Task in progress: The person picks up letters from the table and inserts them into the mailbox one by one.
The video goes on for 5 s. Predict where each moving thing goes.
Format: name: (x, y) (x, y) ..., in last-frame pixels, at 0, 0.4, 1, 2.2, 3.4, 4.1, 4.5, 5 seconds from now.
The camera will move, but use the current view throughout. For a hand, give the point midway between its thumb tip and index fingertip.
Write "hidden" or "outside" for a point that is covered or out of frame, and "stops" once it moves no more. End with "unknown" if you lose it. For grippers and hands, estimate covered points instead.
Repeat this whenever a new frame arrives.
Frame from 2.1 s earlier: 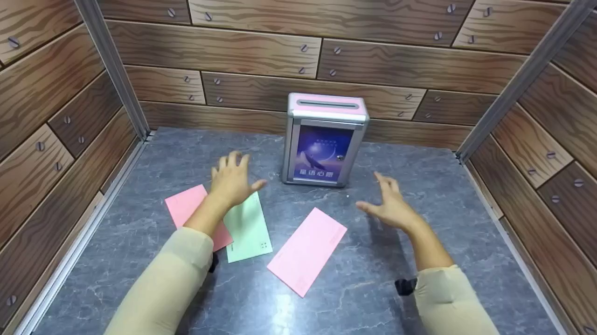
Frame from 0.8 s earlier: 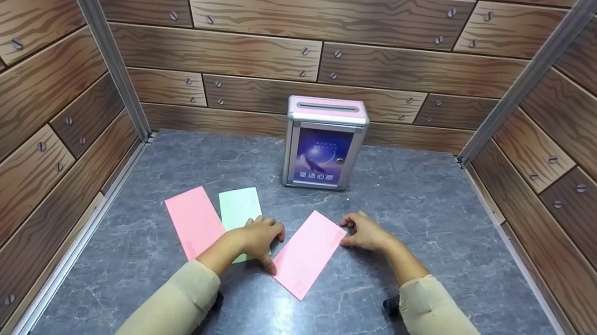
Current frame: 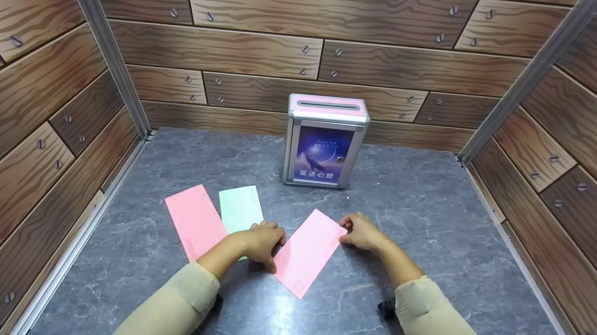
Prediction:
pink envelope: (308, 252) (309, 251) (311, 244) (320, 222) (329, 171) (331, 150) (331, 145) (332, 134)
left hand: (288, 261) (289, 261) (290, 260) (317, 198) (325, 142) (327, 124) (327, 117) (327, 105)
right hand: (347, 237) (349, 233) (348, 222) (354, 191) (358, 144) (362, 126) (362, 121) (365, 112)

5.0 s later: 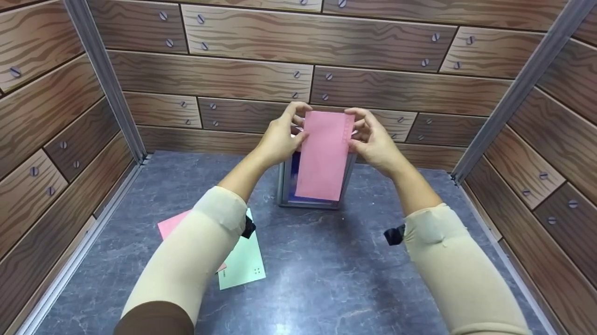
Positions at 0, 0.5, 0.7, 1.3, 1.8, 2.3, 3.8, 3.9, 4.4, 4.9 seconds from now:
pink envelope: (324, 156) (325, 144) (329, 139) (330, 126) (332, 111) (332, 102) (327, 117) (327, 119) (322, 122) (322, 123)
left hand: (318, 128) (319, 115) (320, 111) (321, 103) (321, 94) (318, 83) (316, 100) (315, 102) (311, 113) (312, 119)
right hand: (355, 134) (358, 121) (361, 116) (365, 105) (369, 96) (371, 85) (361, 101) (359, 104) (351, 115) (351, 120)

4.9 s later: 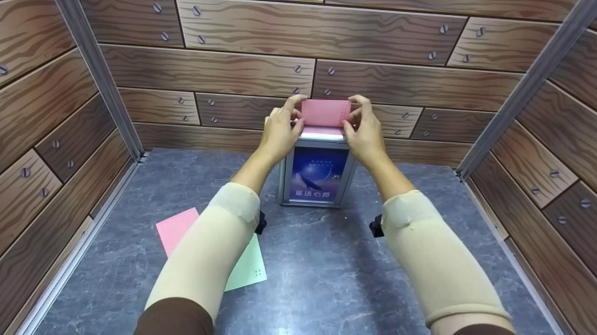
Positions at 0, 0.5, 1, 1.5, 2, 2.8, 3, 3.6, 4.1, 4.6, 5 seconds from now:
left hand: (314, 116) (315, 120) (314, 121) (317, 127) (302, 128) (263, 160) (256, 172) (241, 211) (232, 221) stops
right hand: (355, 117) (354, 122) (353, 124) (354, 127) (370, 129) (382, 161) (369, 175) (313, 212) (281, 253) (278, 270) (274, 274)

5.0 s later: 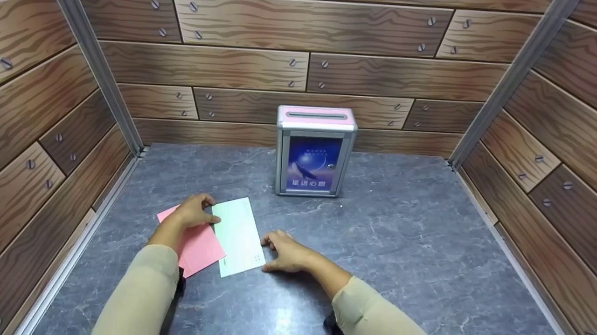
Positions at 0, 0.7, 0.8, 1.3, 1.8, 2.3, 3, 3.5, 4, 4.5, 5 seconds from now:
light green envelope: (238, 236) (238, 237) (238, 237) (237, 236) (238, 235) (239, 234) (242, 228) (248, 221) (255, 212) (272, 209) (291, 212)
left hand: (230, 216) (229, 214) (230, 214) (230, 214) (230, 210) (231, 205) (233, 196) (238, 188) (245, 183) (259, 179) (276, 179)
right hand: (273, 259) (272, 257) (272, 256) (271, 253) (271, 251) (272, 251) (277, 253) (279, 248) (287, 241) (301, 225) (314, 200)

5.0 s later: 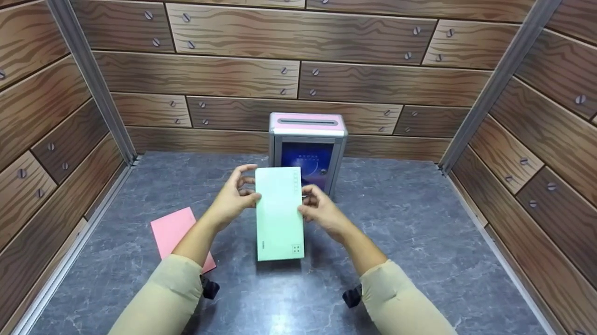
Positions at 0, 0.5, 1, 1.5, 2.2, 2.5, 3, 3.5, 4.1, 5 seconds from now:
light green envelope: (280, 214) (292, 217) (303, 211) (309, 201) (311, 189) (313, 180) (316, 159) (319, 140) (322, 117) (317, 103)
left hand: (269, 185) (283, 186) (293, 180) (299, 174) (302, 164) (302, 157) (305, 145) (307, 130) (307, 110) (302, 101)
right hand: (307, 205) (322, 185) (330, 179) (336, 174) (341, 164) (342, 156) (349, 141) (355, 126) (360, 107) (353, 99)

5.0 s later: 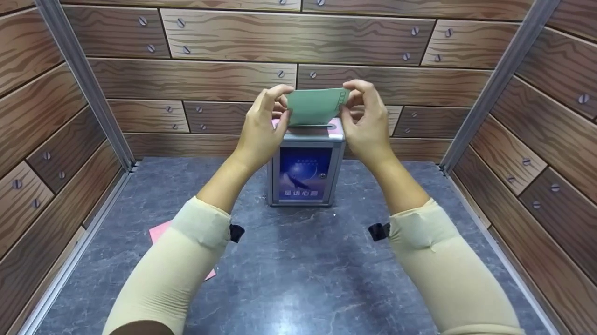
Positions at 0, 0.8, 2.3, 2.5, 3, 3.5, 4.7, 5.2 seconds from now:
light green envelope: (314, 108) (315, 107) (311, 120) (310, 121) (309, 122) (309, 123) hidden hidden
left hand: (299, 106) (300, 98) (299, 122) (298, 123) (298, 125) (299, 128) (266, 168) (248, 191)
right hand: (351, 104) (350, 97) (340, 122) (338, 123) (337, 125) (338, 125) (349, 143) (342, 179)

